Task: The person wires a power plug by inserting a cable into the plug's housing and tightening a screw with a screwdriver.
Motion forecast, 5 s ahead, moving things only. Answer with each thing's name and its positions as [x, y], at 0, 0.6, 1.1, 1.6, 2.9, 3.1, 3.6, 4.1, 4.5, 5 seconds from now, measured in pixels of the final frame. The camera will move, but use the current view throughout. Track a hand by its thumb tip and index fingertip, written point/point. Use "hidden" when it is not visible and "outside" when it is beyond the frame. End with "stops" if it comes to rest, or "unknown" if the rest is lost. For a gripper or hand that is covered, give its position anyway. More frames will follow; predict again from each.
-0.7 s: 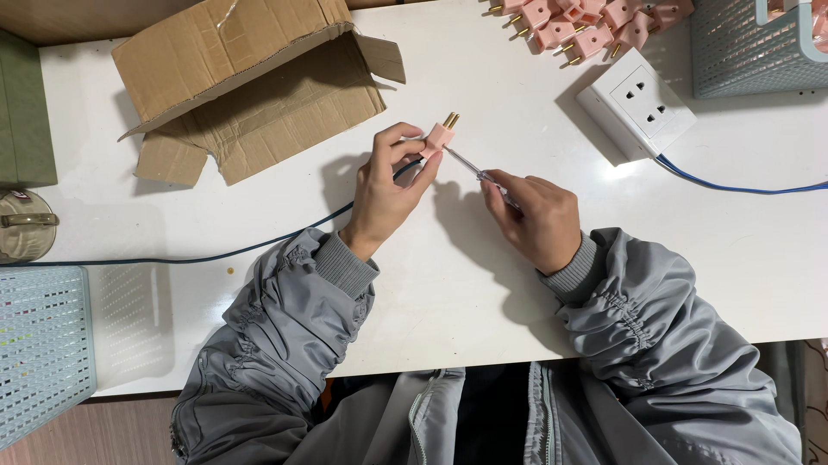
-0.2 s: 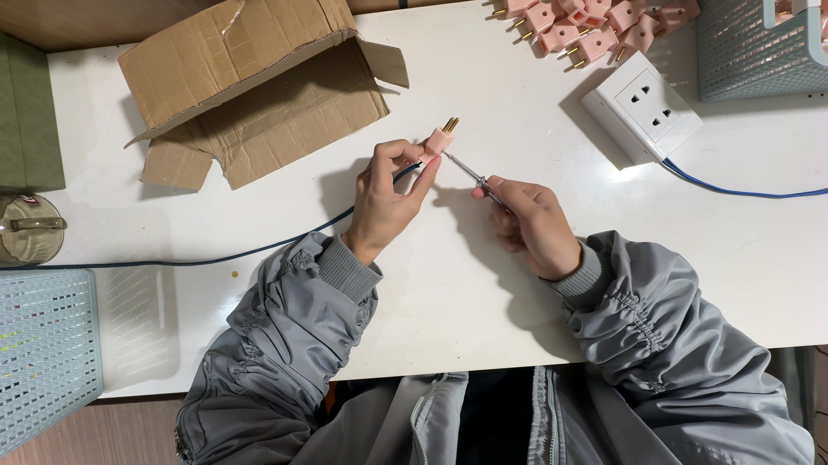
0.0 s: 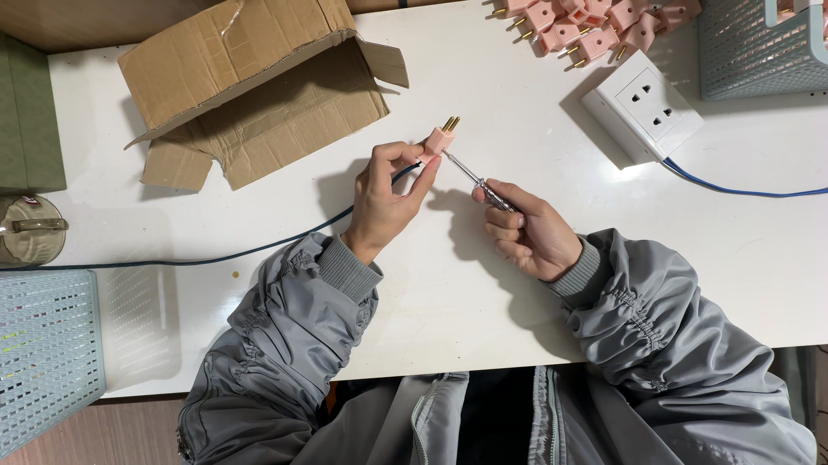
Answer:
pink two-pin plug with dark cable: [437, 142] [438, 140] [441, 141] [441, 144] [413, 128] [412, 133] [407, 140] [433, 167] [465, 191] hidden
clear-handled screwdriver: [481, 182] [488, 179] [485, 182] [486, 177] [533, 115] stops
white socket box with blue wire: [646, 108] [646, 108] [646, 108] [646, 108] [650, 106] [644, 107] [473, 210] [477, 197] [483, 200] [486, 199]
left hand: [436, 162]/[411, 161] [433, 154]/[398, 136] [439, 162]/[410, 148] [438, 161]/[410, 155] [417, 143]/[389, 117] [413, 147]/[391, 121] [402, 158]/[394, 131] [432, 181]/[435, 146] [464, 195]/[451, 179] [470, 189]/[469, 197]
right hand: [493, 182]/[471, 200] [492, 191]/[499, 183] [491, 193]/[491, 186] [496, 179]/[484, 190] [624, 125]/[700, 65] [619, 129]/[680, 85] [468, 235]/[478, 176] [475, 223]/[493, 166] [472, 226]/[491, 174] [477, 228]/[490, 178]

